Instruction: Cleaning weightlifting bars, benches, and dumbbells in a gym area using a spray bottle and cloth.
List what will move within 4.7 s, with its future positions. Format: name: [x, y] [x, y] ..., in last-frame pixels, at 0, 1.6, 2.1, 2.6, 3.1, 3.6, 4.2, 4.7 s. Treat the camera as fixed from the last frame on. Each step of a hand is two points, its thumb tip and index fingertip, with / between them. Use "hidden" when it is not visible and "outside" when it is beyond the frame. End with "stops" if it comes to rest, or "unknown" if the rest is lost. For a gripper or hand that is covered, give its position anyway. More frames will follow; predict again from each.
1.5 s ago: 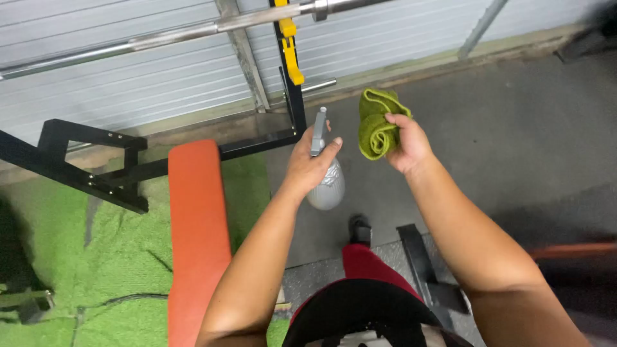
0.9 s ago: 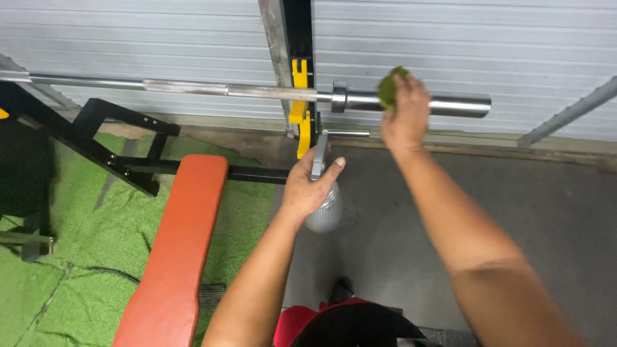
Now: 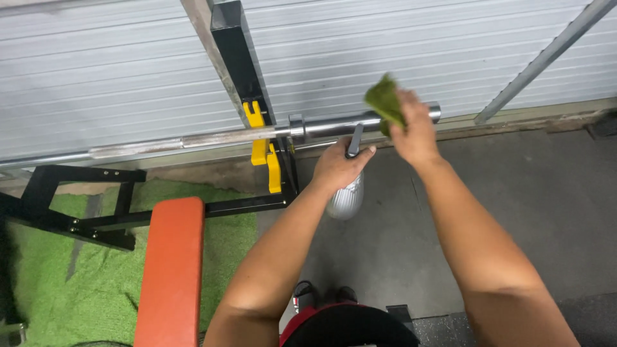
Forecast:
grey spray bottle: [347, 183] [248, 180] [238, 175] [242, 179] [291, 184] [306, 179] [323, 162] [329, 140]
green cloth: [386, 102] [281, 117] [285, 134] [309, 128] [333, 122] [299, 108] [431, 105] [362, 103]
left hand: [374, 148]/[354, 139] [261, 154]/[259, 135] [254, 153]/[252, 133] [254, 161]/[254, 135] [301, 163]/[294, 139] [312, 161]/[303, 139] [331, 160]/[319, 137] [334, 139]/[324, 115]
right hand: [401, 120]/[407, 85] [287, 121]/[289, 109] [293, 162]/[282, 143] unknown

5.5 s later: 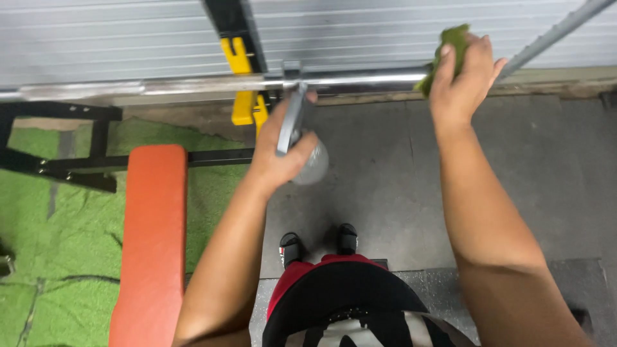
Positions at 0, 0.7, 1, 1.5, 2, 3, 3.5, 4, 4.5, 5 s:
grey spray bottle: [303, 147] [231, 180] [199, 184] [200, 199] [221, 226] [163, 173] [179, 186] [177, 183] [196, 178] [212, 178]
green cloth: [446, 58] [272, 64] [277, 72] [265, 68] [279, 123] [214, 172] [245, 127] [247, 137] [250, 137] [264, 142]
left hand: [310, 138]/[310, 99] [232, 159]/[226, 132] [204, 164]/[194, 134] [204, 180]/[195, 151] [225, 204]/[210, 175] [171, 156]/[176, 127] [188, 176]/[190, 150] [186, 168]/[192, 144] [208, 161]/[211, 138] [224, 166]/[229, 146]
right hand: [453, 47]/[466, 35] [256, 92]/[259, 53] [272, 98]/[256, 59] [275, 103]/[254, 72] [288, 138]/[269, 113] [221, 179]/[222, 158] [241, 136]/[250, 118] [250, 149]/[250, 133] [252, 156]/[247, 137] [267, 129]/[272, 123]

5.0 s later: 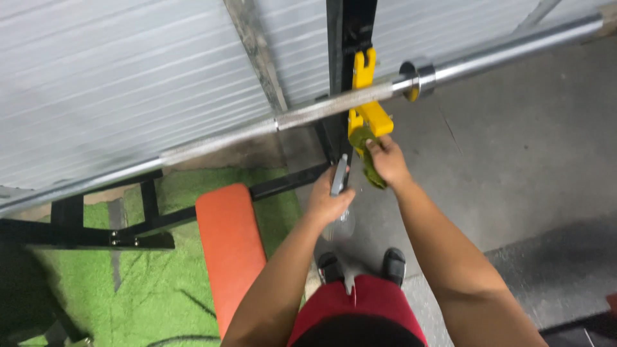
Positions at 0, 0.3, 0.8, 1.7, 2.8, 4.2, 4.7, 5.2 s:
grey spray bottle: [339, 204] [334, 201] [329, 206] [338, 166] [390, 91] [315, 163] [302, 187] [326, 189]
green cloth: [367, 156] [366, 168] [356, 162] [393, 188] [347, 13] hidden hidden [343, 47]
left hand: [350, 189]/[345, 169] [345, 191]/[340, 170] [339, 187]/[333, 165] [348, 139]/[337, 104] [405, 33]/[368, 3] [317, 118]/[292, 91] [306, 151]/[285, 123] [333, 152]/[313, 124]
right hand: [370, 142]/[369, 136] [378, 141]/[363, 140] [372, 149]/[359, 136] [405, 190]/[407, 169] outside unknown

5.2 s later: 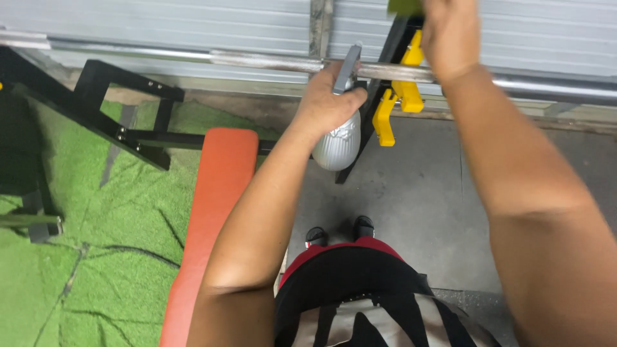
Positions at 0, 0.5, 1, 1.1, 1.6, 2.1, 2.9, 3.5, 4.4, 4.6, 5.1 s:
grey spray bottle: [339, 125] [378, 160] [563, 346] outside outside outside outside outside outside outside outside
green cloth: [405, 7] [429, 78] outside outside outside outside outside outside outside outside outside
left hand: [360, 91]/[352, 63] [402, 141]/[404, 110] [585, 344]/outside outside outside outside outside outside outside outside outside
right hand: [437, 17]/[421, 0] [439, 43]/[452, 46] outside outside outside outside outside outside outside outside outside

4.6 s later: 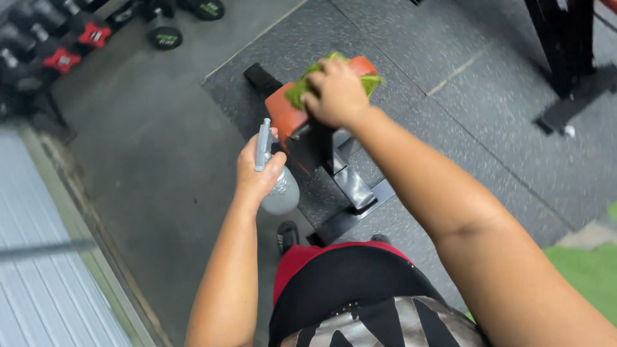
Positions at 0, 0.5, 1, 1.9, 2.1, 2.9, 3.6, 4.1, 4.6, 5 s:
grey spray bottle: [276, 178] [233, 155] [233, 154] [254, 191] [246, 185] [255, 181] [264, 181] [263, 184] [270, 186] [277, 185]
green cloth: [323, 82] [303, 76] [289, 88] [307, 140] [309, 151] [302, 166] [309, 147] [310, 156] [312, 156] [314, 165]
left hand: [279, 155]/[273, 131] [245, 137]/[252, 114] [245, 137]/[251, 115] [268, 177]/[276, 158] [260, 175]/[272, 159] [266, 174]/[279, 155] [280, 172]/[289, 155] [276, 176]/[285, 160] [278, 183]/[287, 169] [284, 184]/[293, 172]
right hand: [303, 94]/[312, 73] [319, 89]/[312, 74] [290, 105]/[289, 93] [299, 142]/[303, 136] [301, 156]/[309, 150] [302, 163]/[309, 158] [311, 142]/[312, 138] [312, 155]/[316, 150] [308, 157]/[316, 150] [315, 164]/[322, 160]

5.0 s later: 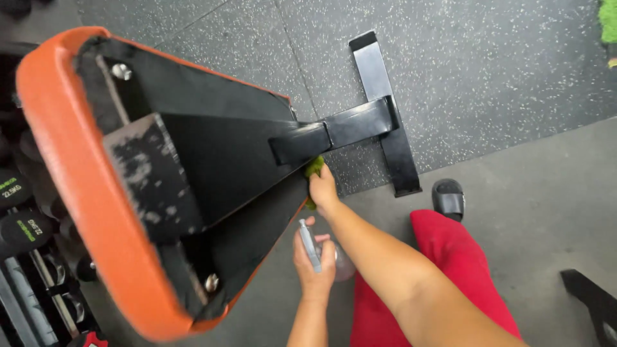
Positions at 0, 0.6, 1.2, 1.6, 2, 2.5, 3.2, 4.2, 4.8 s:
grey spray bottle: [325, 254] [288, 342] [309, 299] outside outside outside [300, 292] outside outside
green cloth: [313, 173] [246, 225] [315, 178] [286, 210] outside [234, 266] [313, 177] outside outside
left hand: [326, 243]/[312, 220] [310, 306]/[281, 285] [308, 288]/[288, 260] [281, 330]/[259, 301] outside outside [288, 279]/[273, 264] outside outside
right hand: [312, 173]/[309, 160] [251, 255]/[244, 223] [309, 176]/[307, 168] [282, 206]/[276, 193] outside [257, 309]/[241, 284] [324, 196]/[313, 189] outside outside

